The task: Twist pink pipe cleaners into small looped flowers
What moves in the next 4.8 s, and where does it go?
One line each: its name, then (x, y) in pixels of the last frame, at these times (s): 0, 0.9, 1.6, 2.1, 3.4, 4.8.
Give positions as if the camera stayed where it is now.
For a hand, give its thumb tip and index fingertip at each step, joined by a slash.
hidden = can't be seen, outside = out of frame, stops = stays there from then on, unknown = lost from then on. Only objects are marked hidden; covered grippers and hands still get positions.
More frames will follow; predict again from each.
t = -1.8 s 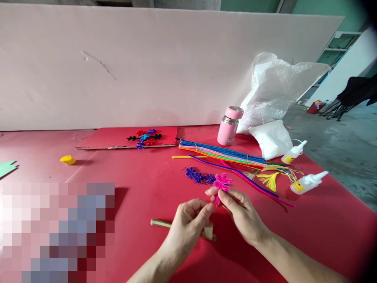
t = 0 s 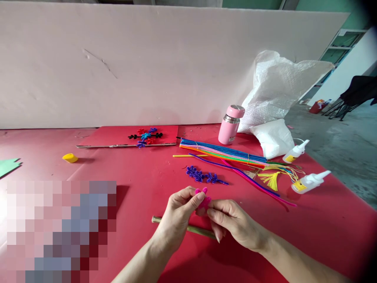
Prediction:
pink pipe cleaner flower: (202, 198) (201, 197) (209, 197) (209, 184) (209, 191) (211, 185)
left hand: (205, 194)/(204, 205) (200, 190)/(200, 199) (211, 190)/(209, 201) (207, 177)/(206, 186) (208, 186)/(208, 193) (214, 193)/(210, 207)
right hand: (208, 208)/(196, 216) (216, 193)/(217, 208) (210, 204)/(205, 206) (211, 189)/(210, 194) (214, 188)/(213, 192) (216, 186)/(212, 188)

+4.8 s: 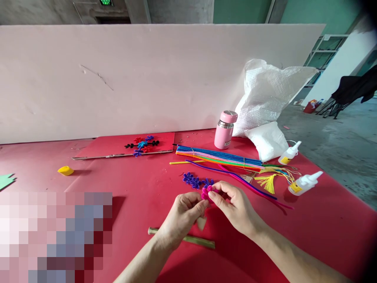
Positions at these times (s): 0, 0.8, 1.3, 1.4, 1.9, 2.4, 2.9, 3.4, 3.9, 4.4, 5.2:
pink pipe cleaner flower: (207, 193) (211, 189) (215, 186) (215, 186) (213, 184) (213, 184) (219, 177) (201, 199) (199, 196) (196, 194) (198, 200)
left hand: (210, 200)/(206, 215) (215, 201)/(214, 215) (215, 203)/(213, 219) (214, 201)/(212, 217) (215, 203)/(211, 220) (216, 207)/(210, 221) (211, 200)/(210, 214) (198, 191)/(198, 203) (197, 188)/(197, 197) (193, 186)/(193, 192) (195, 188)/(193, 202)
right hand: (211, 193)/(208, 196) (209, 189)/(202, 183) (214, 185)/(206, 184) (215, 186)/(208, 186) (211, 189)/(206, 189) (211, 189)/(207, 192) (218, 183)/(212, 185) (202, 205)/(201, 214) (204, 204)/(203, 213) (204, 204)/(206, 219) (201, 210)/(204, 214)

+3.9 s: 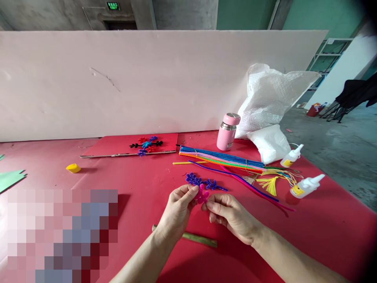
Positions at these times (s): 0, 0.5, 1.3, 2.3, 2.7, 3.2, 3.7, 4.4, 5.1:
pink pipe cleaner flower: (202, 195) (200, 193) (202, 199) (207, 194) (216, 183) (209, 184) (215, 189) (216, 191) (196, 185)
left hand: (200, 187)/(200, 195) (197, 185)/(196, 191) (199, 188)/(197, 201) (209, 195)/(206, 204) (206, 192)/(207, 198) (206, 194)/(207, 206) (213, 199)/(216, 213) (217, 206)/(215, 222) (170, 189)/(170, 180)
right hand: (207, 203)/(206, 211) (207, 203)/(209, 218) (204, 208)/(207, 212) (213, 194)/(211, 194) (222, 181)/(223, 181) (225, 181)/(223, 176) (219, 186)/(216, 182) (218, 187)/(217, 187) (195, 186)/(193, 184)

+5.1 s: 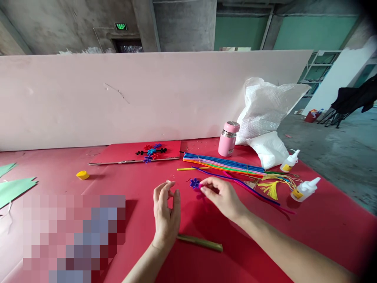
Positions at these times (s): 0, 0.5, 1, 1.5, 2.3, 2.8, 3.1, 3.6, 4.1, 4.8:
pink pipe cleaner flower: (201, 189) (191, 195) stops
long pink pipe cleaner: (258, 196) (258, 196) (245, 184) (245, 184) (252, 152) (259, 131) (244, 131) (254, 119) (236, 169) (235, 169)
long dark blue pipe cleaner: (237, 180) (237, 180) (237, 180) (235, 179) (236, 160) (236, 150) (214, 147) (206, 163) (216, 157) (221, 167)
left hand: (177, 193)/(177, 185) (180, 196)/(180, 188) (182, 196)/(184, 190) (183, 197)/(185, 192) (184, 197)/(186, 192) (184, 198)/(186, 193) (184, 198)/(187, 194) (186, 199)/(188, 195) (200, 170)/(198, 169) (212, 170)/(215, 173)
right hand: (201, 190)/(198, 188) (212, 185)/(205, 181) (246, 186)/(238, 181) (247, 183)/(239, 180) (255, 148)/(246, 148) (263, 125)/(253, 124) (247, 129)/(239, 132) (263, 118)/(253, 122) (247, 190)/(240, 188) (247, 191)/(240, 190)

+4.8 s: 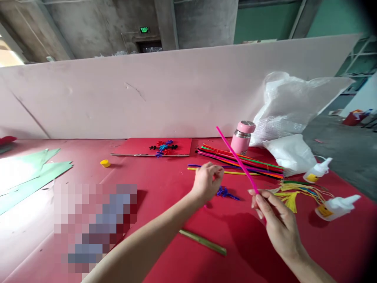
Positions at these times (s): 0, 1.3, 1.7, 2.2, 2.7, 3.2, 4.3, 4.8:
long pink pipe cleaner: (246, 171) (232, 237) (232, 243) (252, 236) (255, 259) (256, 271) (236, 157) (269, 177)
left hand: (221, 171)/(224, 173) (224, 217)/(236, 232) (229, 225)/(245, 246) (215, 203)/(218, 206) (214, 201)/(215, 214) (214, 202)/(214, 213) (195, 186)/(194, 184) (219, 209)/(218, 205)
right hand: (258, 198)/(251, 195) (232, 187)/(220, 192) (223, 201)/(212, 205) (236, 193)/(234, 206) (222, 218)/(225, 239) (222, 219)/(230, 244) (252, 179)/(235, 180) (224, 199)/(219, 198)

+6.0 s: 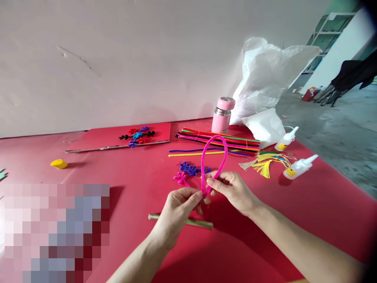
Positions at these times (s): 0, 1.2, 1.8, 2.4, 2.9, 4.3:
long pink pipe cleaner: (219, 138) (224, 136) (219, 132) (219, 132) (217, 136) (240, 148)
left hand: (205, 192)/(210, 201) (205, 192)/(210, 206) (206, 189)/(208, 201) (197, 182)/(200, 191) (192, 187)/(195, 198) (190, 186)/(193, 191)
right hand: (208, 181)/(205, 186) (203, 187)/(205, 195) (203, 179)/(204, 187) (195, 176)/(197, 183) (196, 172)/(196, 180) (194, 175)/(192, 180)

